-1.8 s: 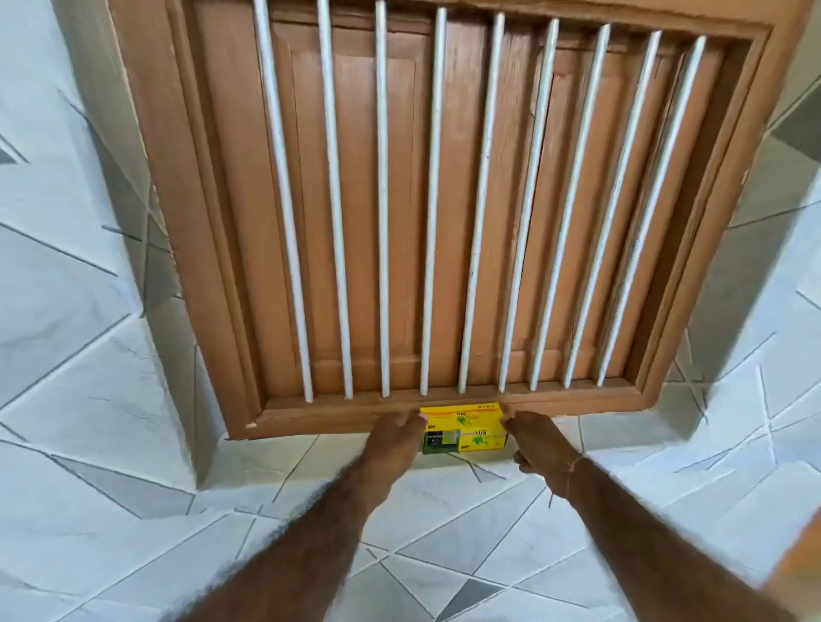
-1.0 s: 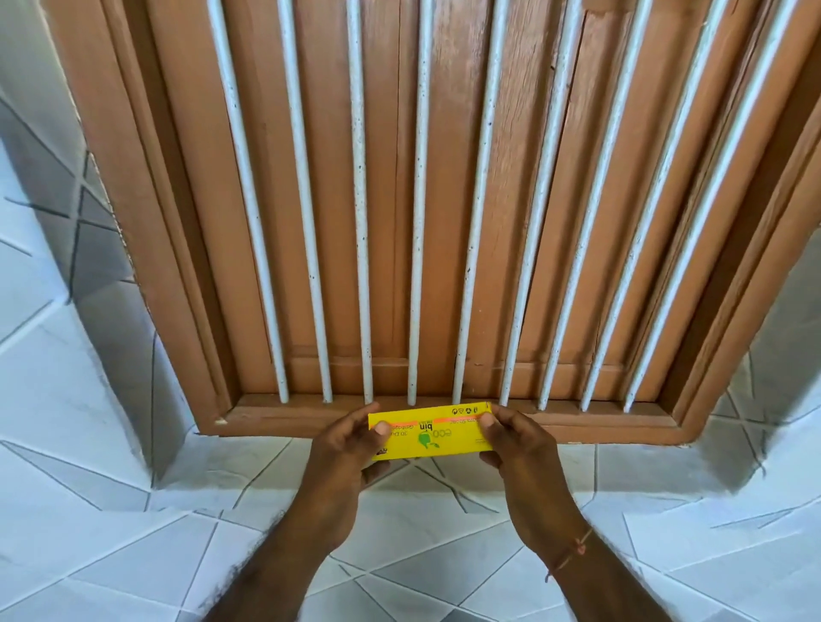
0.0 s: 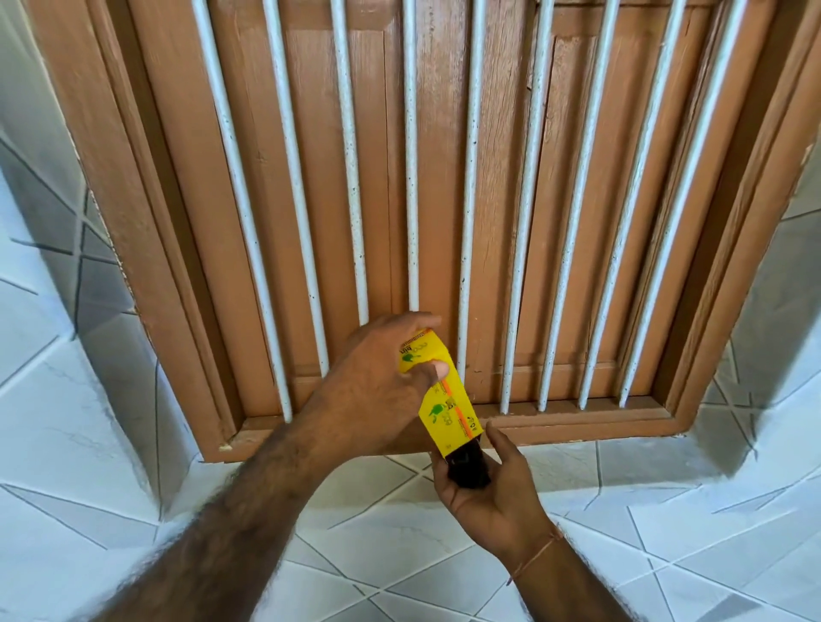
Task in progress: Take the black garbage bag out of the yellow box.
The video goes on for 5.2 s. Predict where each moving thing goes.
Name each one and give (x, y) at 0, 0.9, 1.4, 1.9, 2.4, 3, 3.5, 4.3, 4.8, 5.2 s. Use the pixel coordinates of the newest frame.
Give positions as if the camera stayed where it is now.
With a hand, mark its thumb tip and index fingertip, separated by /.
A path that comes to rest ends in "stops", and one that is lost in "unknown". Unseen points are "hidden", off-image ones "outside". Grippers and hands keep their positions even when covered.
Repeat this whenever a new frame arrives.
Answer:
yellow cardboard box: (439, 391) (323, 464) (322, 455) stops
roll of black garbage bags: (467, 464) (474, 448) (450, 445) (483, 468) (510, 486) (490, 461) (503, 468) (528, 442) (513, 440) (519, 449)
black garbage bag: hidden hidden hidden (413, 438) (365, 444) (357, 496) (406, 513) (361, 490) (430, 491) (415, 483)
left hand: (443, 356)/(442, 310) (372, 437)/(371, 444) (426, 418)/(445, 441) (378, 389)/(395, 395) (254, 377)/(267, 370) (383, 376)/(377, 341) (431, 412)/(424, 437) (333, 450)/(322, 468) (454, 419)/(451, 431) (433, 414)/(426, 426)
right hand: (478, 423)/(444, 428) (486, 434)/(484, 435) (445, 441)/(440, 439) (452, 443)/(446, 438) (473, 453)/(469, 449) (458, 435)/(440, 406) (469, 439)/(447, 437) (498, 423)/(482, 402) (484, 420)/(465, 405) (485, 425)/(473, 414)

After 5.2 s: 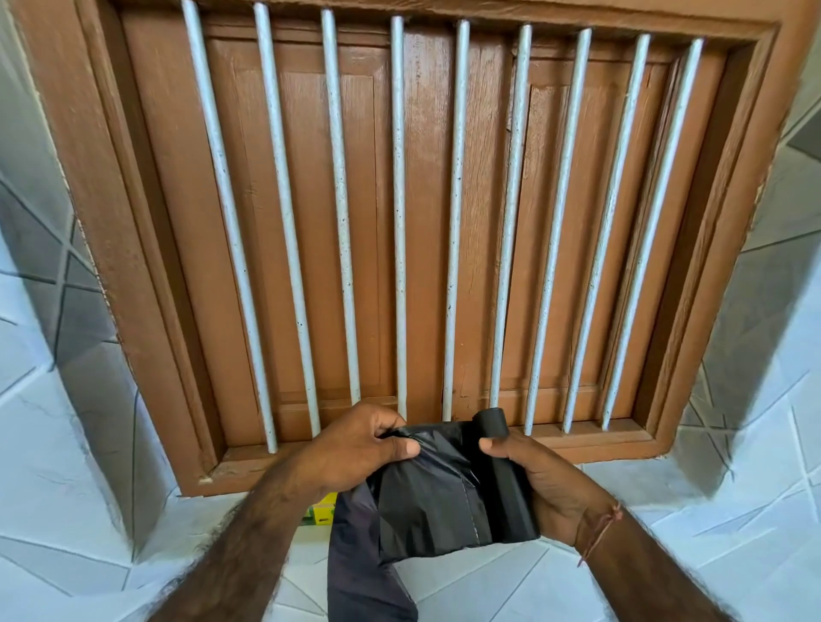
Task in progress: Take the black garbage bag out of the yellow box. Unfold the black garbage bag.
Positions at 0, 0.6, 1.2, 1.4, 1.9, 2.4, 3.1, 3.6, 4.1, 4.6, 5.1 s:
yellow cardboard box: (321, 507) (321, 507) (321, 507) (321, 507) (349, 495) (368, 510) (384, 476) (398, 473) (408, 465) (409, 463) (414, 456)
roll of black garbage bags: (507, 476) (506, 471) (500, 458) (527, 451) (534, 447) (493, 461) (457, 447) (437, 448) (418, 453) (421, 449) hidden
black garbage bag: (404, 513) (400, 524) (415, 544) (420, 539) (298, 594) (318, 587) (374, 574) (401, 565) (404, 569) (409, 574) (400, 580)
left hand: (422, 441)/(415, 454) (431, 446)/(415, 478) (443, 441)/(423, 473) (426, 437)/(419, 470) (339, 492)/(338, 458) (367, 522)/(391, 473) (416, 496)/(398, 415) (430, 495)/(411, 423) (433, 497)/(414, 427) (441, 490)/(417, 421) (451, 475)/(416, 402)
right hand: (473, 452)/(461, 441) (458, 425)/(464, 423) (450, 422)/(472, 423) (498, 406)/(516, 415) (547, 422)/(525, 407) (492, 451)/(490, 421) (443, 447)/(460, 418) (435, 449)/(463, 413) (444, 440)/(454, 421) (437, 440)/(434, 424) (432, 443)/(430, 445)

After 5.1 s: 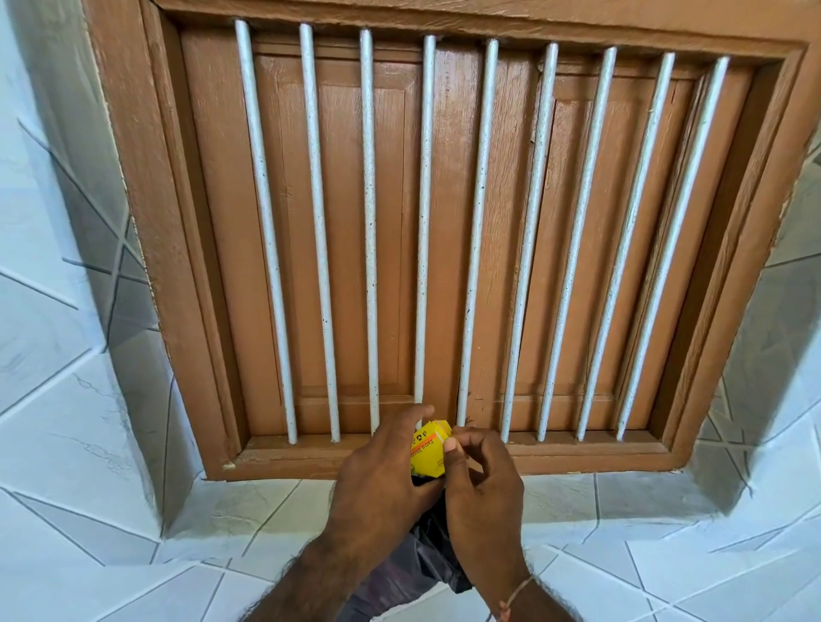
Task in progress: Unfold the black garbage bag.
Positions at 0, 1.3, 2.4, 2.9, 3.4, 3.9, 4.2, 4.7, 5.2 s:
yellow cardboard box: (430, 450) (460, 492) stops
black garbage bag: (413, 567) (348, 506) outside hidden hidden hidden hidden hidden hidden
left hand: (465, 471)/(433, 399) (327, 394)/(340, 402) outside unknown
right hand: (448, 439)/(445, 440) (375, 508)/(402, 456) outside unknown

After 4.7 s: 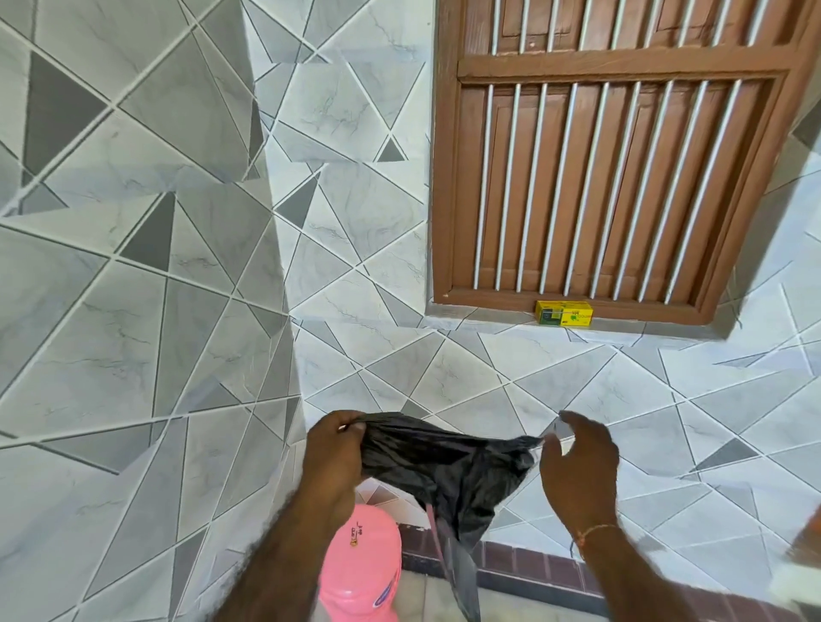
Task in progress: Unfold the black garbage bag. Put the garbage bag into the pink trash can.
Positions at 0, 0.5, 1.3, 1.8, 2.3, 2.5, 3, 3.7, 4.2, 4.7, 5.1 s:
black garbage bag: (449, 475) (443, 532) (419, 490) (448, 493) (468, 494) (456, 491) (457, 377) (453, 550) (465, 562) (460, 548) (392, 474)
left hand: (356, 429)/(372, 419) (409, 445)/(404, 419) (340, 430)/(333, 435) (345, 456)/(361, 437) (354, 457)/(351, 458) (354, 434)/(343, 430) (329, 364)/(321, 345) (347, 505)/(335, 500) (366, 541)/(359, 518) (377, 541)/(368, 514) (311, 467)/(309, 443)
right hand: (548, 437)/(554, 423) (480, 448)/(472, 422) (477, 464)/(482, 464) (534, 469)/(533, 461) (584, 478)/(579, 471) (555, 460)/(560, 461) (603, 396)/(605, 385) (551, 487)/(563, 501) (561, 535)/(552, 490) (538, 525)/(521, 475) (462, 456)/(453, 419)

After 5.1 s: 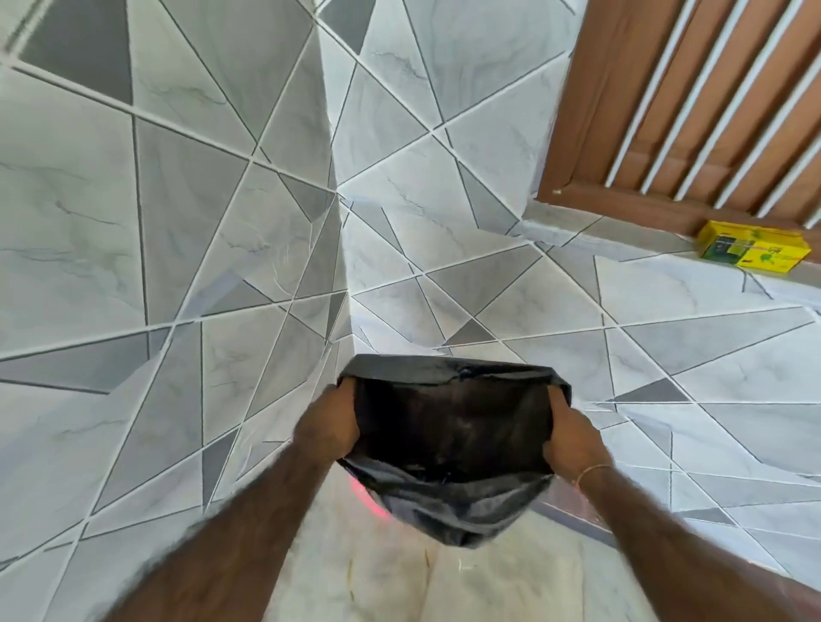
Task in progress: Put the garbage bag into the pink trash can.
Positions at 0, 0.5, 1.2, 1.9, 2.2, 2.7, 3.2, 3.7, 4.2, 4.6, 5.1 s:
black garbage bag: (452, 444) (383, 381) (358, 361) (387, 401) (386, 402) (388, 412) (398, 410) (403, 446) (400, 469) (388, 446) (383, 440)
left hand: (350, 414)/(349, 379) (289, 404)/(284, 380) (265, 389)/(264, 363) (311, 446)/(307, 427) (328, 439)/(324, 424) (379, 436)/(378, 417) (383, 437)/(371, 416) (375, 482)/(372, 456) (369, 516)/(358, 506) (350, 487)/(341, 468) (349, 434)/(348, 445)
right hand: (552, 441)/(546, 384) (486, 397)/(476, 356) (443, 328)/(426, 294) (451, 369)/(442, 346) (435, 390)/(427, 354) (425, 412)/(411, 382) (432, 413)/(418, 382) (453, 441)/(435, 424) (448, 463)/(439, 430) (425, 423)/(416, 403) (391, 403)/(390, 402)

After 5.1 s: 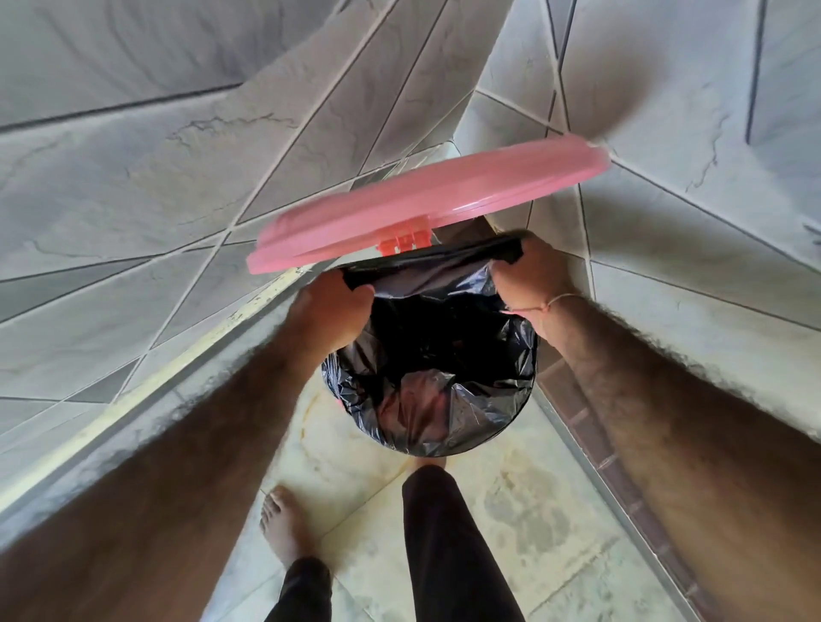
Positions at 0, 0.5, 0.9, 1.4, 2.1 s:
left hand: (365, 287)/(357, 295) (350, 276)/(355, 313) (321, 322)/(323, 356) (291, 379)/(302, 371) (308, 392)/(316, 368)
right hand: (498, 262)/(497, 249) (521, 262)/(532, 305) (557, 326)/(536, 337) (536, 398)/(509, 413) (595, 365)/(557, 368)

